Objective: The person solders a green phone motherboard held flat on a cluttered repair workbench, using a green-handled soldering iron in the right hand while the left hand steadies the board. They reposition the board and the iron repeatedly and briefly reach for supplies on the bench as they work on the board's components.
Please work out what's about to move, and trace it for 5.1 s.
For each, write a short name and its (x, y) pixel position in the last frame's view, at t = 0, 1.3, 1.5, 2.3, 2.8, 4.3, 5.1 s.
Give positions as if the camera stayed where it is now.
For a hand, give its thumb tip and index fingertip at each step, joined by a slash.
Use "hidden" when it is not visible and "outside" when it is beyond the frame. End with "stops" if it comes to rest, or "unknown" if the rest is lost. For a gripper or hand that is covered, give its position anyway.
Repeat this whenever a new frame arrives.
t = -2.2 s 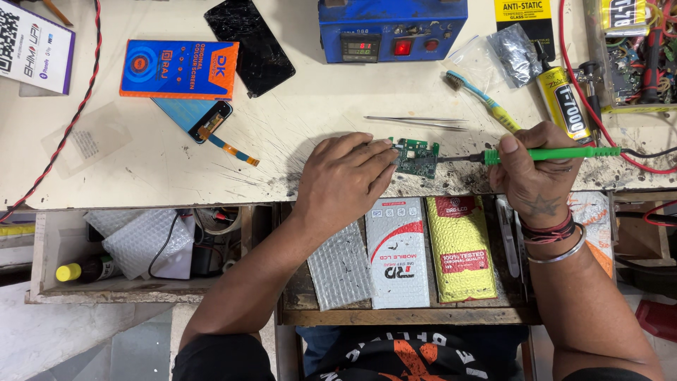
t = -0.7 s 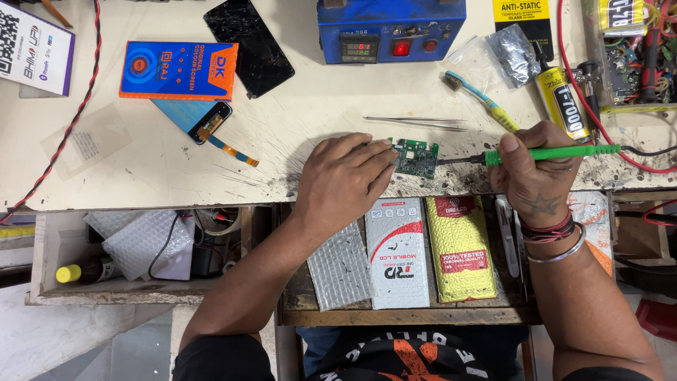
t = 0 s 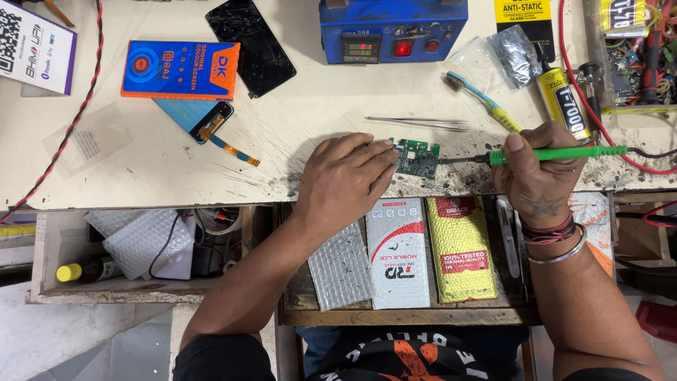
green-handled soldering iron: (540, 155) (540, 152) (540, 153) (538, 155) (538, 155) (576, 127) (561, 144)
left hand: (392, 170)/(391, 154) (392, 168)/(391, 153) (392, 169)/(391, 153) (392, 169)/(391, 153) (392, 169)/(393, 153) (426, 138)/(431, 118) (408, 163)/(412, 146)
right hand: (513, 138)/(521, 160) (515, 133)/(523, 159) (514, 135)/(523, 158) (514, 135)/(523, 161) (514, 137)/(523, 159) (545, 111)/(557, 133) (533, 127)/(540, 150)

